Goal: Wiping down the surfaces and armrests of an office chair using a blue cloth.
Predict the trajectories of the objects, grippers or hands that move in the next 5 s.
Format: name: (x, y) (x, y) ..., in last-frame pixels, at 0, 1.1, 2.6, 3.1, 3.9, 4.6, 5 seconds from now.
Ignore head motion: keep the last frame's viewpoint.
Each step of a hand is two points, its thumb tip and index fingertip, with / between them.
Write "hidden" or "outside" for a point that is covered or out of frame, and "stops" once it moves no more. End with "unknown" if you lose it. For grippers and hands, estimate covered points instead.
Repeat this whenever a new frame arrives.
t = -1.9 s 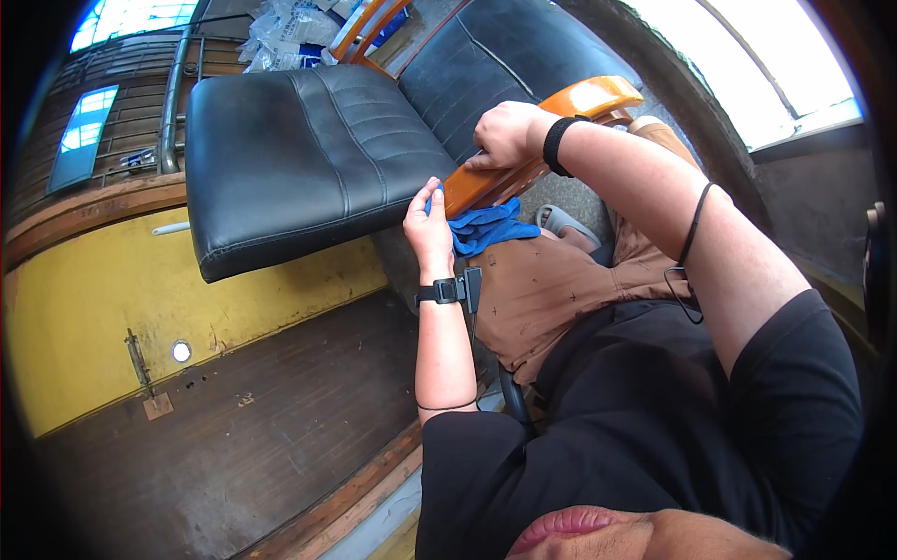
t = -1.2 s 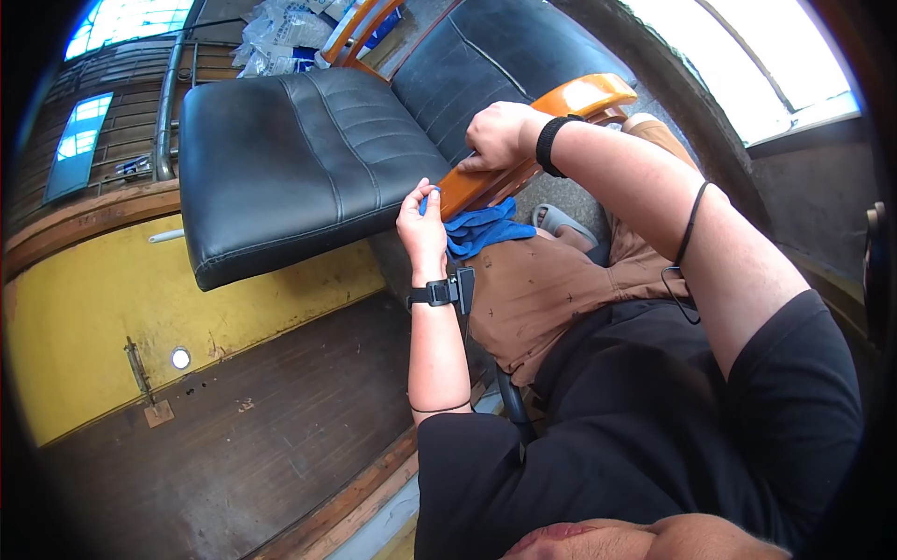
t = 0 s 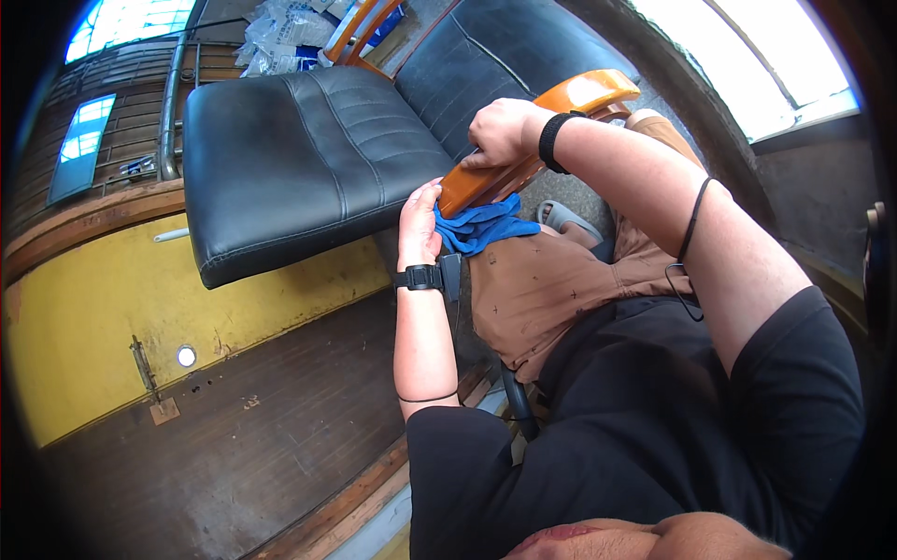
left hand: (436, 185)/(443, 177) (438, 184)/(445, 177) (430, 192)/(428, 186) (437, 192)/(430, 186) (441, 197)/(436, 200) (443, 198)/(431, 198) (446, 194)/(448, 196)

